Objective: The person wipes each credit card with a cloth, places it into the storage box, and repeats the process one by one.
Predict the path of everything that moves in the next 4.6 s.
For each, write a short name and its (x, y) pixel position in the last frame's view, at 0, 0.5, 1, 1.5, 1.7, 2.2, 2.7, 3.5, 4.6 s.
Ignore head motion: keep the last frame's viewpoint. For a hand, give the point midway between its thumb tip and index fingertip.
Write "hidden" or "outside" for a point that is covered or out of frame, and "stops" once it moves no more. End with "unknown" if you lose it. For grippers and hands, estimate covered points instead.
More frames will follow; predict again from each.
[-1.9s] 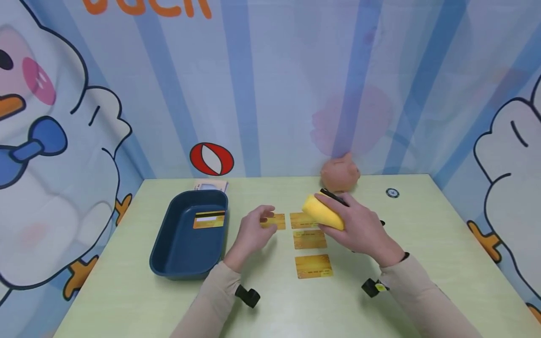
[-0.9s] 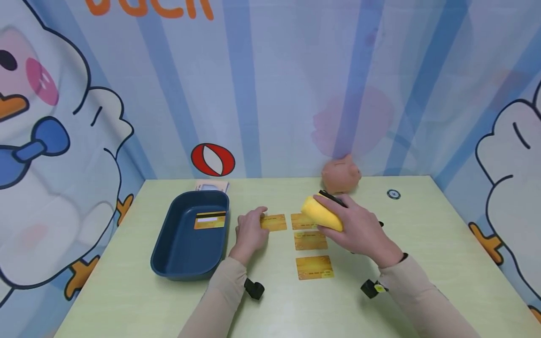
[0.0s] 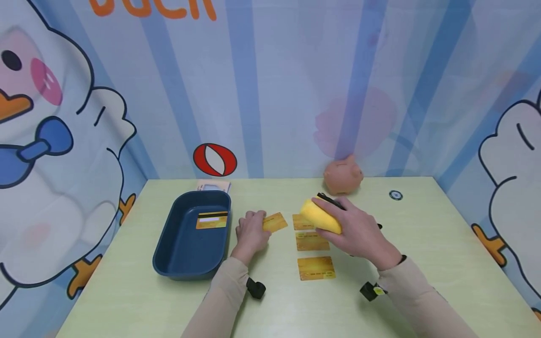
yellow cloth with black trim: (321, 215) (321, 215) (321, 216) (322, 216) (321, 216) (318, 215) (300, 215) (294, 219) (296, 214)
gold credit card: (274, 223) (275, 223) (277, 224) (278, 223) (278, 219) (284, 214) (285, 224) hidden (270, 210)
left hand: (269, 218) (270, 218) (271, 218) (269, 215) (268, 211) (276, 208) (285, 211) (288, 212) (275, 203)
right hand: (311, 213) (311, 213) (311, 214) (312, 214) (311, 214) (308, 214) (291, 214) (284, 219) (290, 214)

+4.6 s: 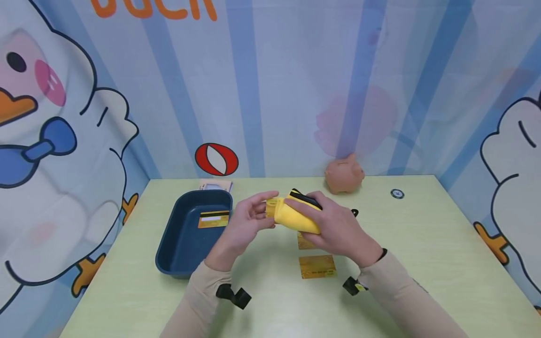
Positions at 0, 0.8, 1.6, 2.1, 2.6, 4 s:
yellow cloth with black trim: (298, 213) (306, 212) (313, 212) (319, 207) (318, 207) (307, 209)
right hand: (291, 213) (300, 211) (307, 209) (312, 205) (311, 205) (298, 208)

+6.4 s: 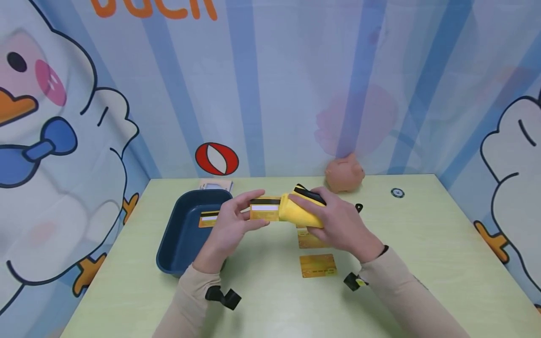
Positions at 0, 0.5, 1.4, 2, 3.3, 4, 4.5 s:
yellow cloth with black trim: (302, 208) (312, 206) (331, 214) stops
gold credit card: (268, 208) (255, 205) (205, 217) (209, 235) (210, 241) stops
left hand: (267, 203) (252, 201) (206, 207) (213, 219) (208, 218) (239, 206) (289, 236)
right hand: (296, 208) (307, 204) (324, 211) stops

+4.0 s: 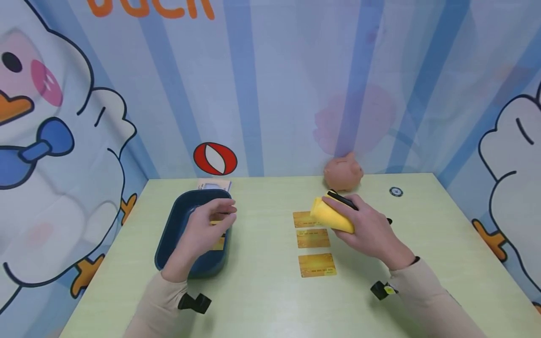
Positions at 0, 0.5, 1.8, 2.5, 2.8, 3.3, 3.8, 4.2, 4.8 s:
yellow cloth with black trim: (332, 214) (333, 213) (330, 214) (329, 214) (330, 215) (329, 214) (318, 212) (304, 215) (297, 221)
gold credit card: (317, 265) (317, 265) (318, 266) (320, 268) (318, 269) (314, 263) (301, 234) (294, 234) hidden
left hand: (238, 206) (288, 235) (306, 258) (306, 259) (306, 260) (304, 253) (290, 224) (288, 217) (287, 214)
right hand: (325, 211) (325, 209) (323, 210) (321, 210) (321, 211) (320, 210) (311, 210) (299, 213) (288, 223)

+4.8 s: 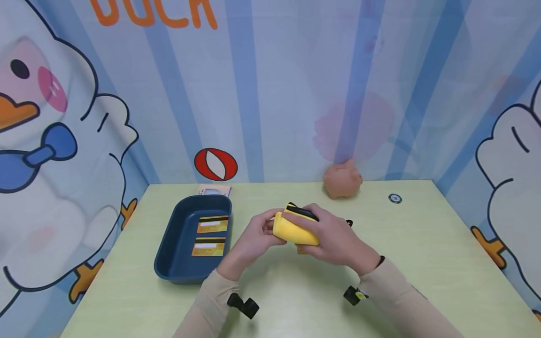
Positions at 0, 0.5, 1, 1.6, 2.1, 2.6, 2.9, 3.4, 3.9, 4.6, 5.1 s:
yellow cloth with black trim: (297, 226) (295, 225) (295, 225) (295, 225) (301, 225) (305, 225) (309, 224) (313, 225) (318, 225) (323, 221) (321, 219)
left hand: (287, 219) (287, 217) (286, 216) (283, 214) (281, 212) (275, 213) (275, 212) (274, 212) (273, 213) (276, 217) (280, 220)
right hand: (288, 228) (288, 227) (289, 228) (289, 228) (296, 224) (299, 224) (302, 223) (306, 223) (311, 223) (316, 218) (314, 217)

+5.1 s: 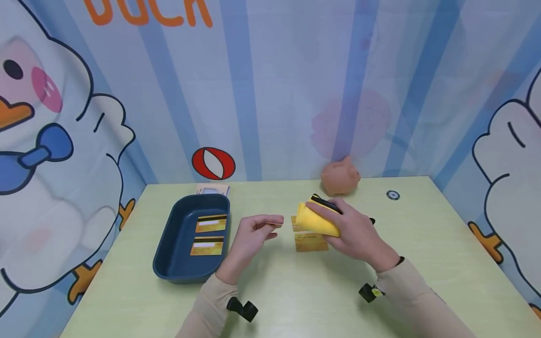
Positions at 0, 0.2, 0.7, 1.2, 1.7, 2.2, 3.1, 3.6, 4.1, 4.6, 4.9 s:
yellow cloth with black trim: (319, 217) (317, 217) (317, 218) (315, 219) (301, 220) (293, 225) (295, 225) (302, 222) (309, 220) (311, 221) (314, 222)
gold credit card: (280, 225) (285, 227) (284, 221) (282, 221) (276, 223) (274, 223) (270, 223) (272, 221) (272, 218) (264, 216) (246, 213)
left hand: (278, 218) (278, 220) (282, 221) (279, 217) (280, 215) (285, 217) (280, 215) (275, 213) (267, 210) (258, 209) (241, 205)
right hand: (312, 214) (311, 214) (311, 215) (309, 216) (296, 219) (287, 227) (288, 228) (295, 223) (302, 220) (305, 220) (308, 221)

